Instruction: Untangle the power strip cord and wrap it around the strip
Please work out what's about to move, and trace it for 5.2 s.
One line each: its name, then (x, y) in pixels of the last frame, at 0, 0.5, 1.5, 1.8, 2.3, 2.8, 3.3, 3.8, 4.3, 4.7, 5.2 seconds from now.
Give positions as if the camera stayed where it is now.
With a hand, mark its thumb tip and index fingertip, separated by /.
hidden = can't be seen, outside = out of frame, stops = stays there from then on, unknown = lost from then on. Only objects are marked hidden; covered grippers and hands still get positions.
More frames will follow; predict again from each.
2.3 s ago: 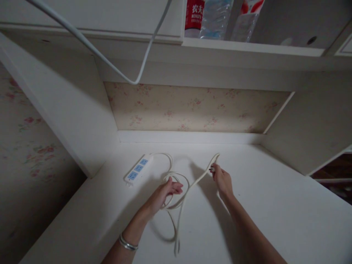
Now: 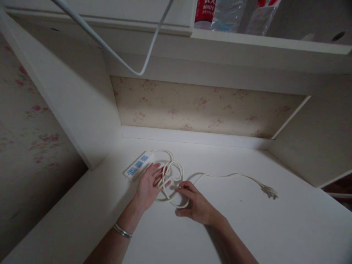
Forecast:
left hand: (154, 165)/(161, 165) (183, 196)/(176, 173) (144, 164)/(147, 169) (145, 168)/(146, 162) (168, 177)/(164, 166) (170, 183)/(170, 178) (172, 178)/(175, 184) (182, 200)/(187, 189) (159, 168)/(166, 170) (157, 168)/(159, 169) (163, 176)/(169, 184)
right hand: (178, 215)/(175, 192) (197, 180)/(197, 182) (230, 172)/(227, 174) (223, 171)/(221, 171) (204, 177)/(209, 182) (196, 186)/(197, 188) (186, 185)/(184, 179) (189, 180)/(184, 180) (204, 177)/(206, 172) (205, 177)/(209, 169) (209, 173)/(207, 174)

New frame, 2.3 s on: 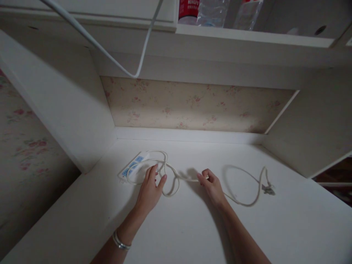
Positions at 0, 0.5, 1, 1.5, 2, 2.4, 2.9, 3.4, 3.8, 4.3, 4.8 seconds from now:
left hand: (164, 177)/(159, 166) (165, 183)/(166, 178) (166, 178)/(170, 184) (176, 200)/(182, 188) (153, 168)/(160, 171) (151, 169)/(153, 170) (158, 177)/(164, 184) (159, 186)/(164, 179) (150, 178)/(156, 193) (171, 177)/(185, 181) (162, 193)/(167, 174)
right hand: (199, 175)/(205, 180) (192, 185)/(193, 186) (181, 184)/(180, 178) (183, 179)/(179, 179) (199, 175)/(201, 170) (201, 175)/(205, 167) (204, 171)/(203, 172) (207, 172)/(205, 173) (208, 170)/(207, 170) (186, 179)/(181, 179) (196, 175)/(193, 173)

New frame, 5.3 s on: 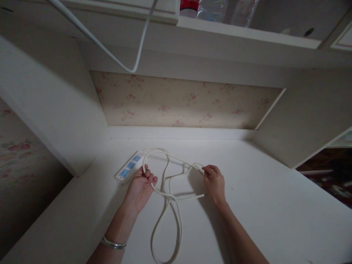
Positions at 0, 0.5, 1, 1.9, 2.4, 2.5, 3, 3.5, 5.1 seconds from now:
white power strip with cord: (130, 165) (131, 166) (129, 165) (131, 167) (132, 165) (132, 165) (132, 165) (131, 163) (96, 179)
left hand: (152, 180)/(148, 167) (148, 175)/(141, 165) (157, 184)/(155, 169) (166, 196)/(178, 185) (186, 206)/(177, 209) (184, 205)/(176, 211) (149, 186)/(151, 182) (137, 171)/(132, 160) (98, 188)/(94, 171)
right hand: (206, 172)/(201, 170) (197, 172)/(195, 169) (186, 181)/(182, 176) outside (283, 161)/(283, 166) (267, 162)/(267, 167) (247, 156)/(248, 153) (191, 204)/(187, 191) (237, 181)/(235, 180)

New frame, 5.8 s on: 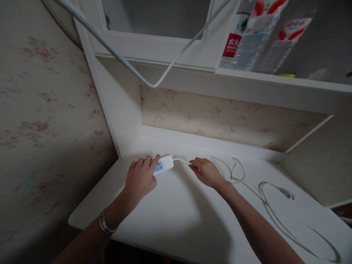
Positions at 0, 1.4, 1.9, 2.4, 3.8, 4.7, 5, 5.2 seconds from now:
white power strip with cord: (156, 167) (175, 201) (170, 188) (181, 212) (183, 195) (194, 223) (187, 193) (180, 180)
left hand: (149, 173)/(159, 157) (165, 206)/(190, 187) (168, 191)/(174, 175) (178, 212)/(192, 205) (179, 201)/(190, 186) (193, 233)/(204, 211) (190, 203)/(192, 183) (183, 187)/(184, 173)
right hand: (191, 166)/(189, 166) (179, 188)/(177, 187) (191, 211)/(190, 210) (193, 205)/(204, 209) (200, 196)/(206, 204) (194, 176)/(194, 196) unknown

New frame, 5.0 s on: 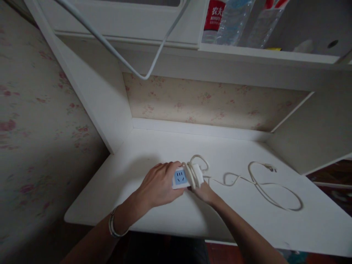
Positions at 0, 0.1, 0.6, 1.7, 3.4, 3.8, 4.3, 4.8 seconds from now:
white power strip with cord: (178, 177) (172, 166) (176, 174) (181, 186) (181, 176) (174, 166) (192, 191) (182, 180)
left hand: (181, 186)/(182, 167) (174, 173)/(175, 159) (174, 178)/(179, 165) (194, 203)/(185, 179) (190, 183)/(185, 163) (181, 170)/(173, 164) (193, 190)/(192, 186) (193, 194)/(184, 172)

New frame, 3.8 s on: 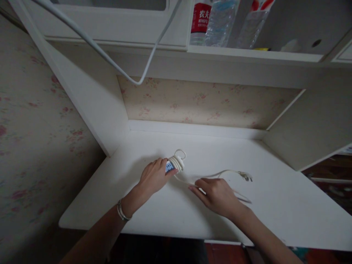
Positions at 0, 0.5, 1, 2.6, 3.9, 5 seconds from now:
white power strip with cord: (169, 166) (187, 191) (176, 180) (179, 178) (188, 199) (187, 195)
left hand: (176, 171)/(168, 164) (188, 190)/(187, 186) (187, 193)/(178, 173) (180, 188)/(179, 169) (186, 210)/(189, 193) (185, 210)/(188, 188)
right hand: (193, 188)/(199, 192) (178, 161)/(189, 170) unknown

